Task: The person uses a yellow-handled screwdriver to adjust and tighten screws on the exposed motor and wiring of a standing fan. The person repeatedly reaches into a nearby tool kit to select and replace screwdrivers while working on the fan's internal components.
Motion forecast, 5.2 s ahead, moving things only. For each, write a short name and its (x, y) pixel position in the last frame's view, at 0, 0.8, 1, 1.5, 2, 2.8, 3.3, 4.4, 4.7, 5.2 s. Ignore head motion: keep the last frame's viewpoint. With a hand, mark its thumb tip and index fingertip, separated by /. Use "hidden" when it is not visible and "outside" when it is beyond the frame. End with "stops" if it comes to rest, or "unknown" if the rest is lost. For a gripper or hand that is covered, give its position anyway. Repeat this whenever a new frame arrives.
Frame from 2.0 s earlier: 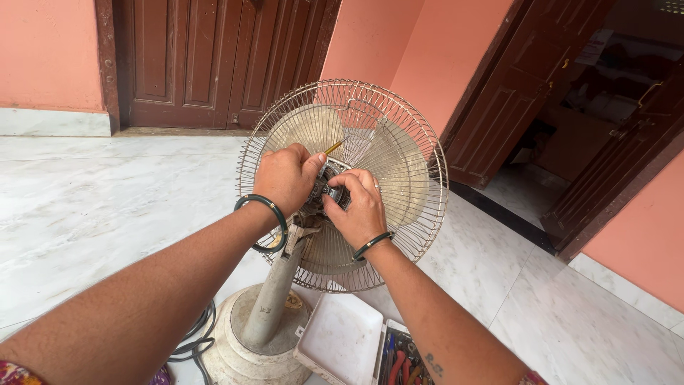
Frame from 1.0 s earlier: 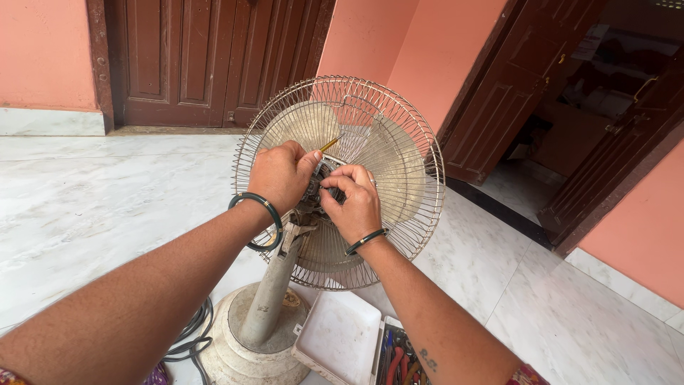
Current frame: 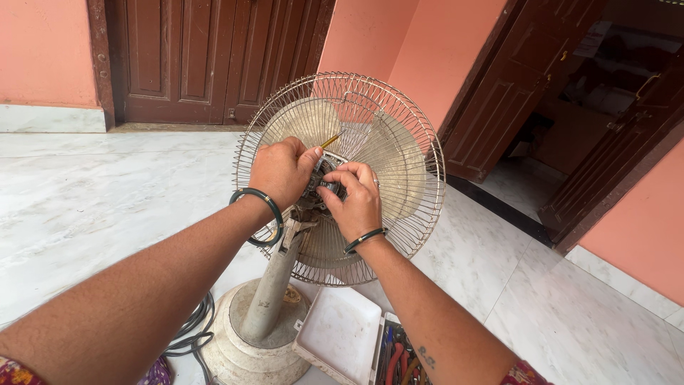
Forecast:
yellow-handled screwdriver: (325, 144) (325, 146) (328, 161) (313, 290) (286, 351) (299, 309) (298, 218) (303, 197) stops
small metal screw: hidden (322, 183) (320, 201) hidden hidden outside hidden hidden hidden hidden
left hand: (319, 149)/(304, 163) (319, 150)/(305, 165) (325, 167)/(308, 171) (314, 292)/(296, 291) (285, 353)/(267, 351) (297, 309)/(283, 303) (305, 226)/(291, 212) (297, 204)/(283, 199) (297, 207)/(285, 200) (300, 208)/(284, 205)
right hand: (320, 191)/(328, 179) (324, 189)/(326, 182) (323, 206)/(326, 200) (292, 341)/(290, 339) outside (284, 339)/(287, 337) (320, 234)/(334, 230) (327, 213)/(348, 158) stops

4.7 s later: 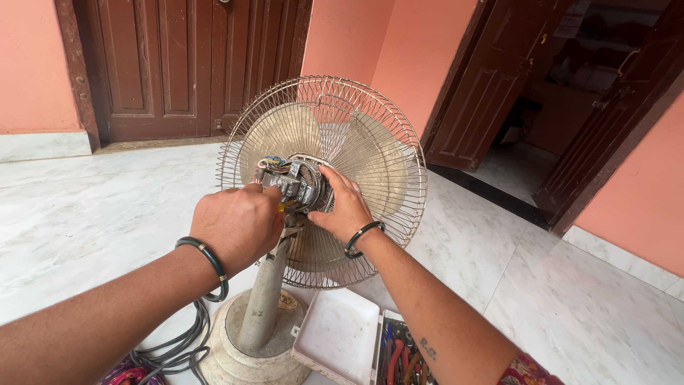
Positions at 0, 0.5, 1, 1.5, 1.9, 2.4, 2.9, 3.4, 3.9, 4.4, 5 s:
left hand: (277, 216)/(265, 209) (280, 217)/(264, 215) (278, 214)/(262, 223) (277, 209)/(265, 216) (279, 205)/(276, 223) (277, 208)/(263, 203) (277, 209)/(259, 211) (279, 214)/(263, 204) (279, 209)/(266, 200) (280, 209)/(268, 202) (261, 216)/(264, 210)

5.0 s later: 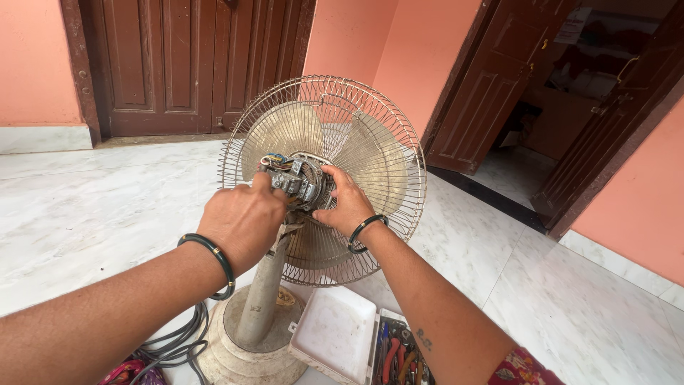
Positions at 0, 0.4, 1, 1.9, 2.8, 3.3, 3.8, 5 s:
left hand: (265, 212)/(268, 207) (276, 209)/(270, 203) (271, 209)/(265, 211) (285, 220)/(265, 212) (271, 211)/(275, 203) (264, 210)/(267, 203) (267, 208)/(272, 199) (274, 209)/(274, 203)

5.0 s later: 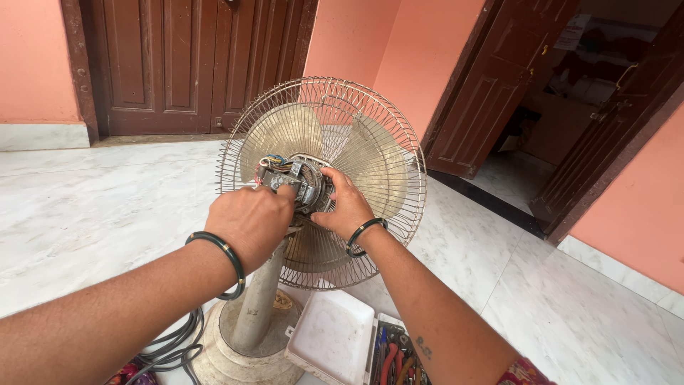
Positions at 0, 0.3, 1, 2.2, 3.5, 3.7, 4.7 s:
left hand: (274, 211)/(274, 205) (291, 220)/(271, 202) (257, 214)/(261, 209) (260, 216)/(260, 214) (261, 217)/(266, 205) (267, 212)/(262, 212) (274, 219)/(260, 224)

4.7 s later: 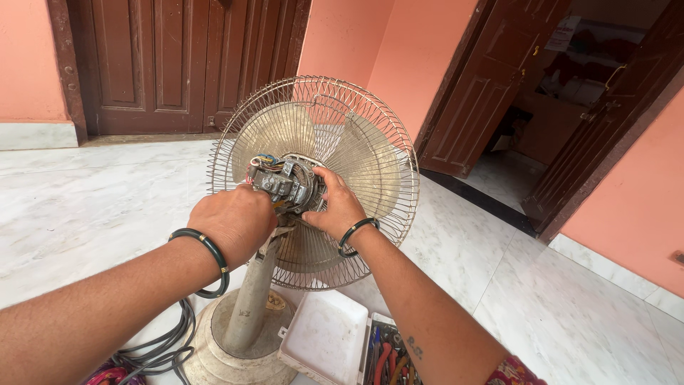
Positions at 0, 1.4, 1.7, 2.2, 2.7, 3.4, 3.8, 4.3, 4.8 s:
left hand: (264, 220)/(251, 224) (270, 200)/(262, 217) (279, 212)/(262, 212) (265, 211)/(254, 210) (269, 213)/(255, 214) (256, 214)/(260, 196) (271, 215)/(250, 218) (286, 225)/(260, 210) (275, 215)/(251, 221)
right hand: (303, 220)/(315, 169) (303, 220)/(316, 169) (303, 220)/(316, 168) (304, 220)/(315, 168) (303, 220)/(316, 168) (303, 221)/(316, 169) (302, 219)/(316, 169) (296, 207)/(300, 193) (294, 206)/(295, 197)

